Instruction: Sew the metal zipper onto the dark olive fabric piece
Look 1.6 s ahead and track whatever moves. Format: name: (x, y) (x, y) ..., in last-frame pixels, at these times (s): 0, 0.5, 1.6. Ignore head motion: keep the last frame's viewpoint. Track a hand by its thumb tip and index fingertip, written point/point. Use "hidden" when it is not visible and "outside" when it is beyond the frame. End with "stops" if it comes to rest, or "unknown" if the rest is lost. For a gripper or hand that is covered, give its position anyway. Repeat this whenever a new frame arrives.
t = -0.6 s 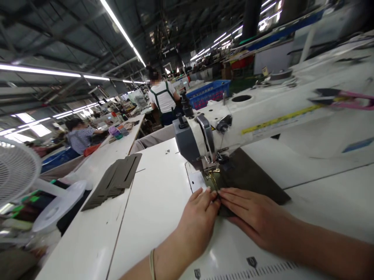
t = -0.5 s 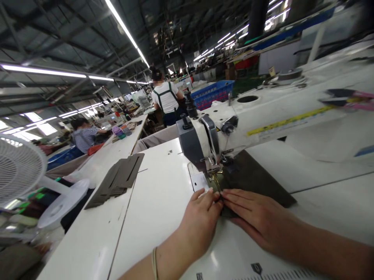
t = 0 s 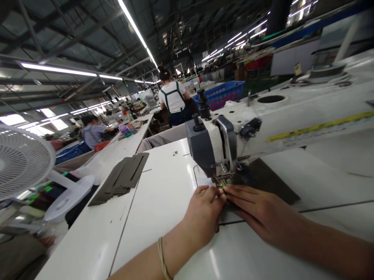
dark olive fabric piece with metal zipper: (252, 181) (249, 180) (239, 181)
left hand: (224, 204)/(229, 198) (225, 208)/(227, 207) (221, 193)/(217, 198)
right hand: (241, 205)/(223, 197) (240, 202)/(224, 193) (231, 189)/(225, 189)

